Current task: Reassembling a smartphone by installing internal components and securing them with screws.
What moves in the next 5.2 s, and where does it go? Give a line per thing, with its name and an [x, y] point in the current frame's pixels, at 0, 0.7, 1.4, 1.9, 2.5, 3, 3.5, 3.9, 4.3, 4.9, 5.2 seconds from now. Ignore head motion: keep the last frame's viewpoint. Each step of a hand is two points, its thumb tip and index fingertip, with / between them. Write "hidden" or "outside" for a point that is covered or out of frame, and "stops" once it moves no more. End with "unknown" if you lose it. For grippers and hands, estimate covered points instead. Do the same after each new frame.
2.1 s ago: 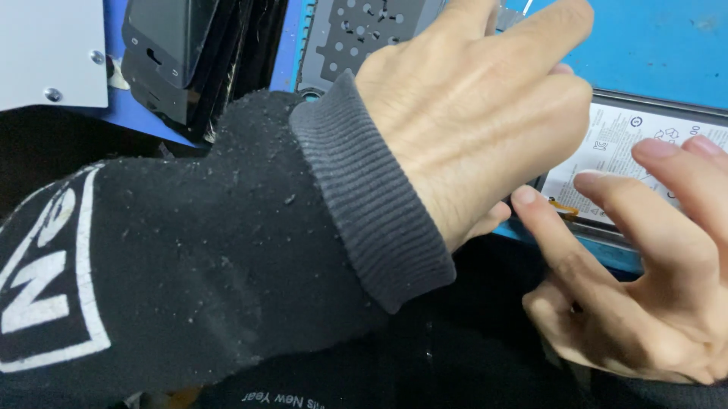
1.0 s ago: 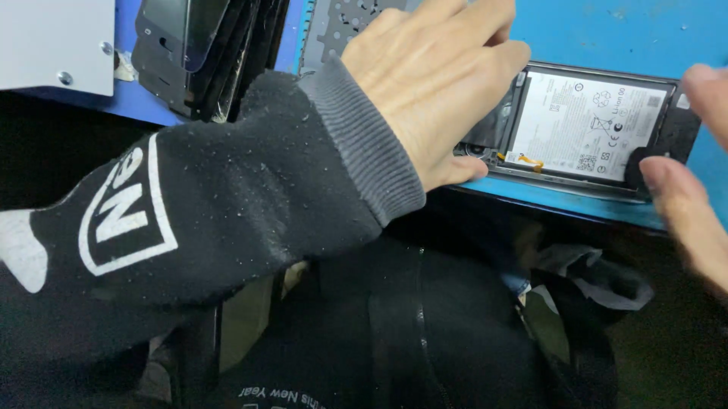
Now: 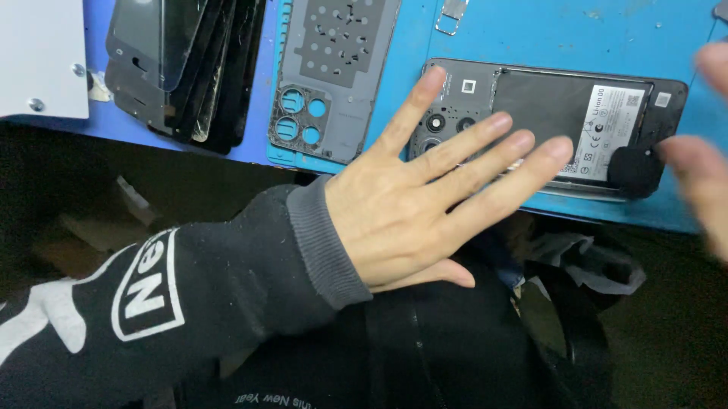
smartphone with exposed battery and cameras: [548, 125] [530, 142] [537, 136] [521, 142] [461, 303] [464, 311] [466, 320] [459, 320] [455, 322] [509, 262] [519, 247]
left hand: [465, 291]/[553, 166] [439, 197]/[488, 47] [448, 182]/outside [383, 163]/[353, 24] [429, 216]/[443, 211] [438, 225]/[446, 227] [448, 233]/[446, 244] [460, 233]/[452, 220] [473, 238]/[442, 244] [432, 208]/[470, 194] [425, 192]/[468, 189]
right hand: [659, 146]/[686, 73] [580, 191]/[555, 134] [511, 127]/[507, 66] [565, 143]/[561, 109] [490, 318]/[467, 247] [525, 227]/[519, 218] [535, 228]/[533, 228] [517, 235]/[501, 212] [511, 232]/[512, 233] [580, 143]/[582, 125] [553, 136]/[560, 135]

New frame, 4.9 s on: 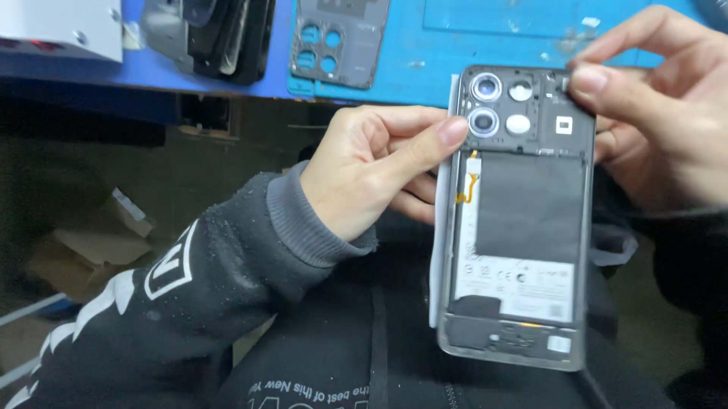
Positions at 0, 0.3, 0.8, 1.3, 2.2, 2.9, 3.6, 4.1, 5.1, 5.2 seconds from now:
smartphone with exposed battery and cameras: [521, 210] [530, 196] [576, 184] [550, 197] [508, 203] [549, 138] [590, 20] [594, 31] [655, 7] [654, 1]
left hand: [452, 129]/[484, 130] [445, 113]/[483, 123] [440, 109]/[488, 143] [439, 107]/[482, 151] [488, 157]/[501, 142] [522, 63]/[546, 58] outside outside outside outside
right hand: [587, 73]/[588, 58] [561, 70]/[568, 70] [556, 68]/[564, 73] [571, 59]/[584, 49] [516, 152]/[535, 84] [565, 79]/outside outside [635, 6]/outside outside outside

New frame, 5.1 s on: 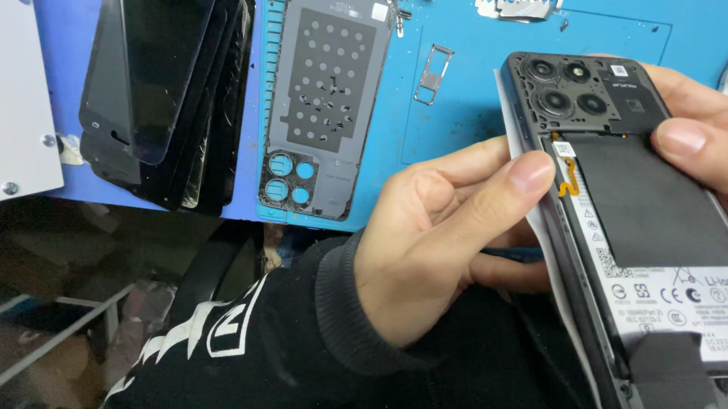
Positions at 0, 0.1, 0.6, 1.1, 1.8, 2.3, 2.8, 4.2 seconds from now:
smartphone with exposed battery and cameras: [643, 210] [643, 210] [621, 213] [606, 210] [598, 218] [583, 233] [596, 228] [688, 278]
left hand: [535, 162]/[590, 153] [536, 162]/[591, 153] [506, 167]/[539, 119] [494, 164]/[500, 107] [483, 162]/[500, 114] [503, 208]/[494, 111] [548, 252]/[507, 93] [565, 221]/[641, 176]
right hand: [637, 126]/[580, 82] [637, 125]/[577, 83] [665, 105]/[596, 92] [654, 106]/[573, 101] [663, 117]/[545, 119] [613, 151]/[582, 106] [610, 139]/[548, 106] [619, 189]/[554, 126]

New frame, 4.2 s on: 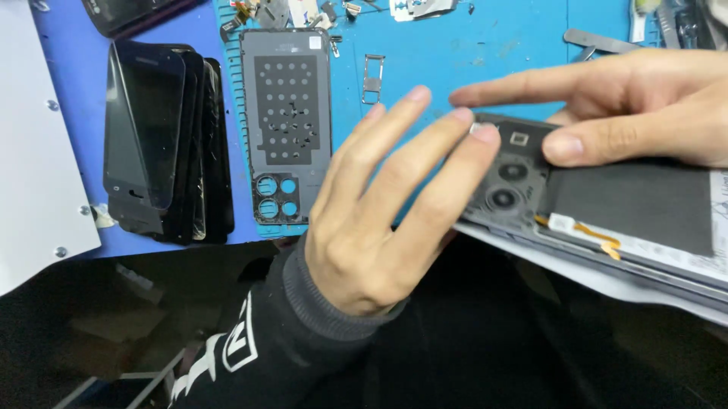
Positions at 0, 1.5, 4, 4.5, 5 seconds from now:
smartphone with exposed battery and cameras: [609, 204] [593, 234] [580, 265] [555, 277] [539, 261]
left hand: [460, 181]/[484, 126] [470, 255]/[494, 215] [449, 279]/[485, 223] [449, 288]/[477, 228] [457, 284]/[468, 237]
right hand: [547, 142]/[482, 102] [525, 141]/[473, 133] unknown

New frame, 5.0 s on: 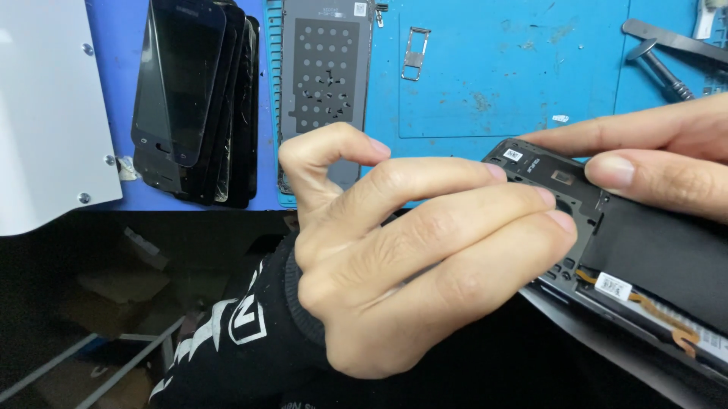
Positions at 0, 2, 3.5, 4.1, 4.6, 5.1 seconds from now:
smartphone with exposed battery and cameras: [643, 256] [585, 187] [588, 193] [585, 189] [565, 186] [553, 205]
left hand: [540, 272]/[553, 225] [461, 268]/[465, 267] [428, 244]/[465, 243] [464, 267]/[468, 221] [448, 207]/[460, 120] [439, 208]/[462, 120]

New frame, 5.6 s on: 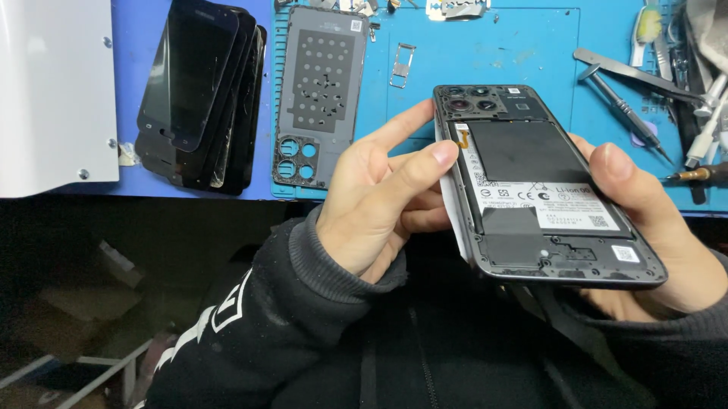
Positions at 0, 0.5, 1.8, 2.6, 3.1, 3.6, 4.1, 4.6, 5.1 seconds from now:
smartphone with exposed battery and cameras: [526, 173] [516, 172] [478, 209] [484, 203] [479, 217] [472, 210] [472, 206] [539, 156] [487, 148]
left hand: [442, 148]/[447, 99] [434, 147]/[426, 105] [459, 178]/[470, 146] [452, 178]/[461, 148] [448, 182]/[425, 80] [462, 176]/[439, 117] [458, 174]/[434, 118] [404, 219]/[339, 110] [398, 204]/[373, 119]
right hand: [606, 142]/[516, 143] [586, 149]/[510, 139] [522, 247]/[517, 167] [531, 247]/[529, 162] [529, 263]/[528, 167] [524, 257]/[518, 167] [529, 247]/[523, 162] [594, 137]/[560, 105] [512, 121]/[478, 102]

